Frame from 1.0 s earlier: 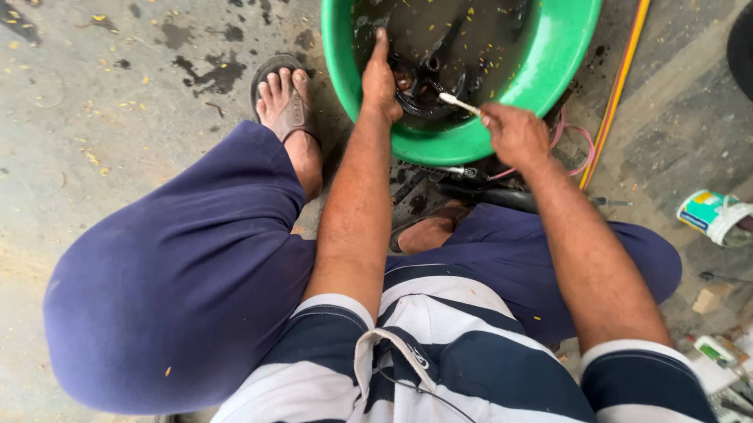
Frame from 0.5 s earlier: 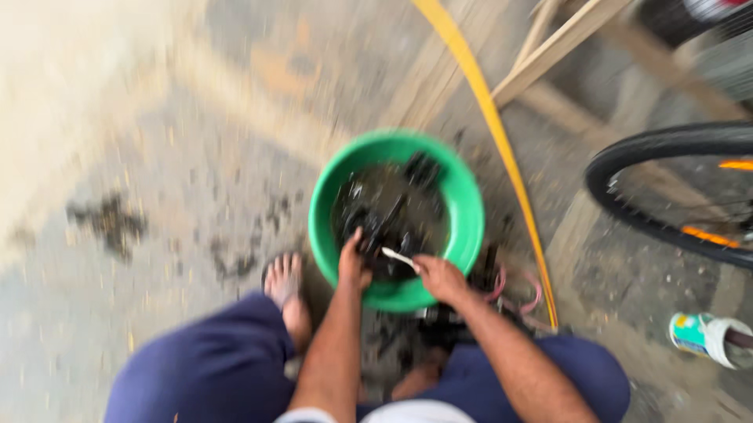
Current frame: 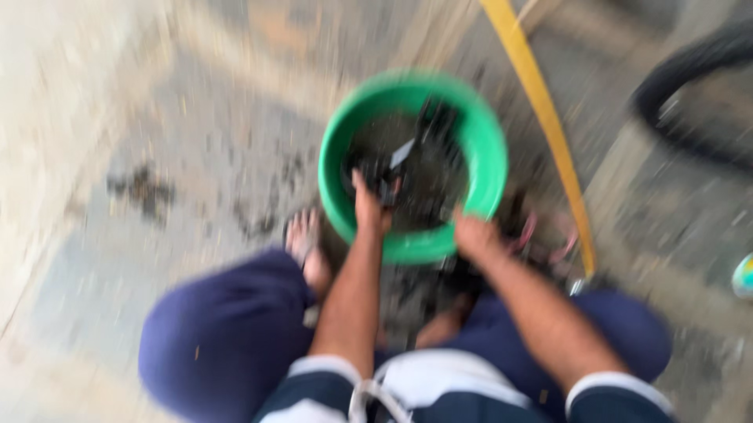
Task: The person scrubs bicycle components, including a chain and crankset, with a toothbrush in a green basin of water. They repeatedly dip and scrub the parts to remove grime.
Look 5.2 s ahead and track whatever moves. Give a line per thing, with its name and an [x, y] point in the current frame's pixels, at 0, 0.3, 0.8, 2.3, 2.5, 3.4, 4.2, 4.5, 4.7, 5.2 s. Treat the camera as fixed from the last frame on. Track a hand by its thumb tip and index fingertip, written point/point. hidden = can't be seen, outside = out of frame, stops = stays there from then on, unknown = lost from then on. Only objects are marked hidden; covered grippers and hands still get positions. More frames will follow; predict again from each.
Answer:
white toothbrush: [445, 218] [460, 223] [423, 202] [405, 183] [388, 169] [403, 179] [409, 164] [396, 170] [397, 173] [439, 195]
left hand: [352, 166]/[376, 154] [343, 187]/[370, 178] [368, 193]/[387, 192] [392, 190]/[385, 182] [394, 190]/[388, 180] [396, 190]/[391, 183] [398, 190]/[392, 181] [398, 190]/[391, 182] [398, 190]/[394, 180] [349, 184]/[385, 175]
right hand: [459, 220]/[458, 203] [473, 227]/[474, 223] [434, 211]/[431, 211] [418, 188]/[416, 185] [406, 168]/[409, 166] [412, 181]/[418, 185] [416, 172]/[410, 164] [409, 176]/[405, 174] [408, 184]/[400, 175] [446, 209]/[444, 198]

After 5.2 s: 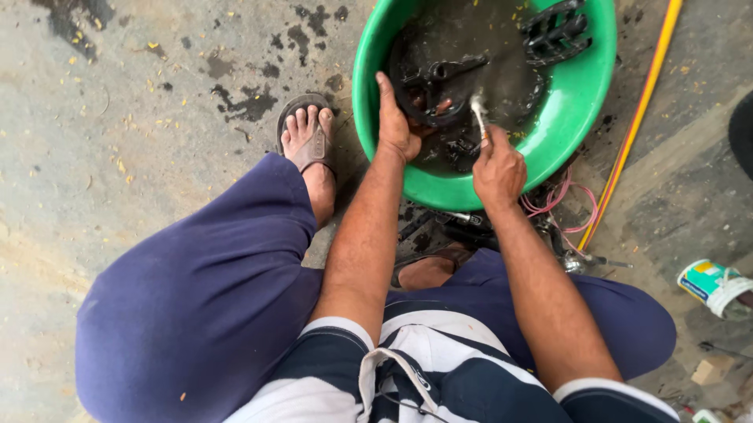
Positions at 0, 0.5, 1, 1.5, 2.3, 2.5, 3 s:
white toothbrush: [481, 122] [433, 105] [492, 121] [458, 149] [515, 206] [526, 179] [531, 187]
black crankset with pedal: [440, 74] [436, 78] [442, 70] [444, 71] [509, 101] [510, 102] [529, 90]
left hand: [380, 73]/[425, 71] [379, 73]/[426, 74] [416, 86]/[431, 79] [444, 108]/[438, 79] [410, 85]/[493, 94] [416, 75]/[500, 96] [429, 72]/[514, 87]
right hand: [483, 143]/[485, 129] [449, 127]/[449, 112] [488, 144]/[493, 132] [463, 161]/[466, 146] [519, 231]/[526, 212] [528, 222]/[533, 202] [532, 218]/[537, 195]

